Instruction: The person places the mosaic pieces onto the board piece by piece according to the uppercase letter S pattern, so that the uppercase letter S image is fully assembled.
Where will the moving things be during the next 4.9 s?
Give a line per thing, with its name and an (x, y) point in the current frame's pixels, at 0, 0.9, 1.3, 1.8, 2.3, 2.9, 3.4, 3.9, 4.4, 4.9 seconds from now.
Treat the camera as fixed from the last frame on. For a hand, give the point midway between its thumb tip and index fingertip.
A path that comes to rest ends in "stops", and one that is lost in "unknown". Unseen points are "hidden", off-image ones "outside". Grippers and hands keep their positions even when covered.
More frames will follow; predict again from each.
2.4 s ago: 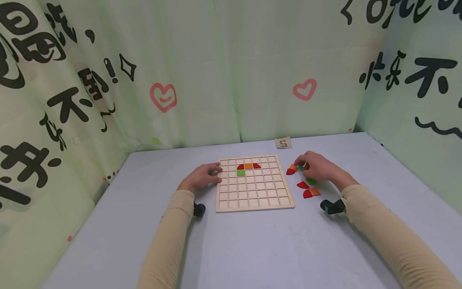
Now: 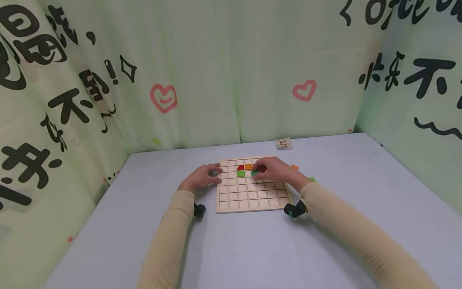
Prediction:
dark green quarter-circle tile: (255, 173) (242, 178) stops
right hand: (259, 175) (245, 180) (248, 179) (247, 180) (247, 179) (247, 179) (255, 172) (286, 160) (295, 165) (296, 163)

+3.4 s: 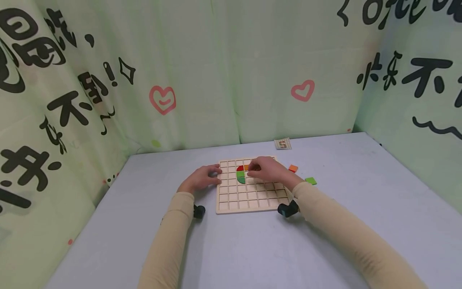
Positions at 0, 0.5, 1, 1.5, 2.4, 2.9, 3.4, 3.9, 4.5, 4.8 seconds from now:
orange square tile: (293, 169) (293, 168) (293, 168) (292, 164) (292, 162) (292, 160) (290, 158) (275, 162) (257, 167) (253, 171)
right hand: (254, 173) (286, 160) (295, 166) (295, 163) (296, 161) (294, 162) (293, 160) (278, 162) (262, 168) (257, 172)

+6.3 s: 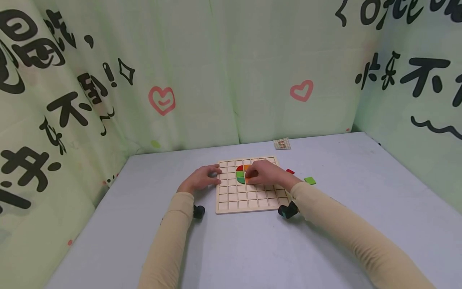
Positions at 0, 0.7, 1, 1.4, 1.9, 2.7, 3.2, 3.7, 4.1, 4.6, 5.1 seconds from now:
right hand: (253, 179) (253, 179) (253, 178) (263, 168) (287, 163) (296, 171) (292, 172) stops

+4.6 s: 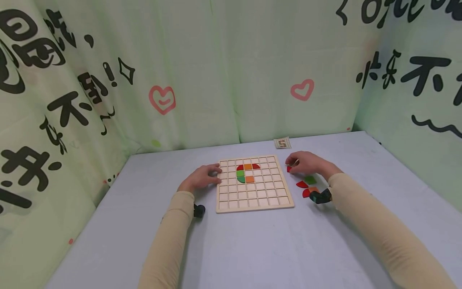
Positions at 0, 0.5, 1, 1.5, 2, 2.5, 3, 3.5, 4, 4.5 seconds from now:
red quarter-circle tile: (289, 169) (289, 167) (278, 154) (263, 156) (258, 174) (259, 177) stops
right hand: (292, 168) (292, 168) (282, 155) (267, 157) (262, 174) (263, 177) stops

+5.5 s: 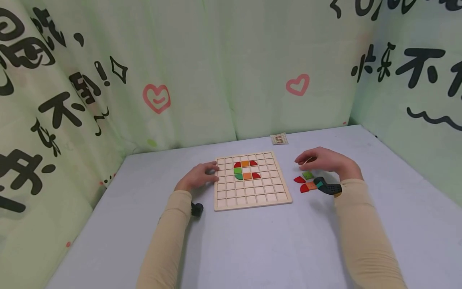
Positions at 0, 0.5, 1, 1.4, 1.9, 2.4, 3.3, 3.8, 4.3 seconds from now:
light green square tile: (308, 175) (307, 175) (307, 171) (308, 166) (308, 164) (308, 165) (295, 159) (278, 162) (269, 166)
right hand: (302, 166) (312, 173) (312, 170) (313, 165) (313, 163) (313, 163) (299, 159) (284, 161) (273, 166)

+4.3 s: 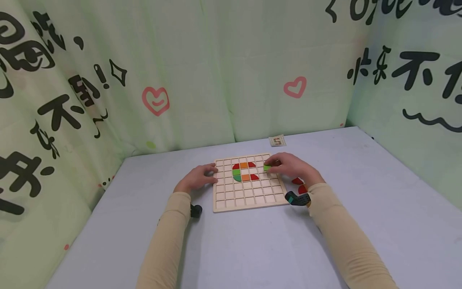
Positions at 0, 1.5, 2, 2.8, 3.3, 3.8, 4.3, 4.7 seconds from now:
light green square tile: (267, 168) (257, 182) stops
right hand: (272, 167) (262, 182) (262, 183) (262, 183) (262, 182) (265, 179) (271, 177) (282, 176)

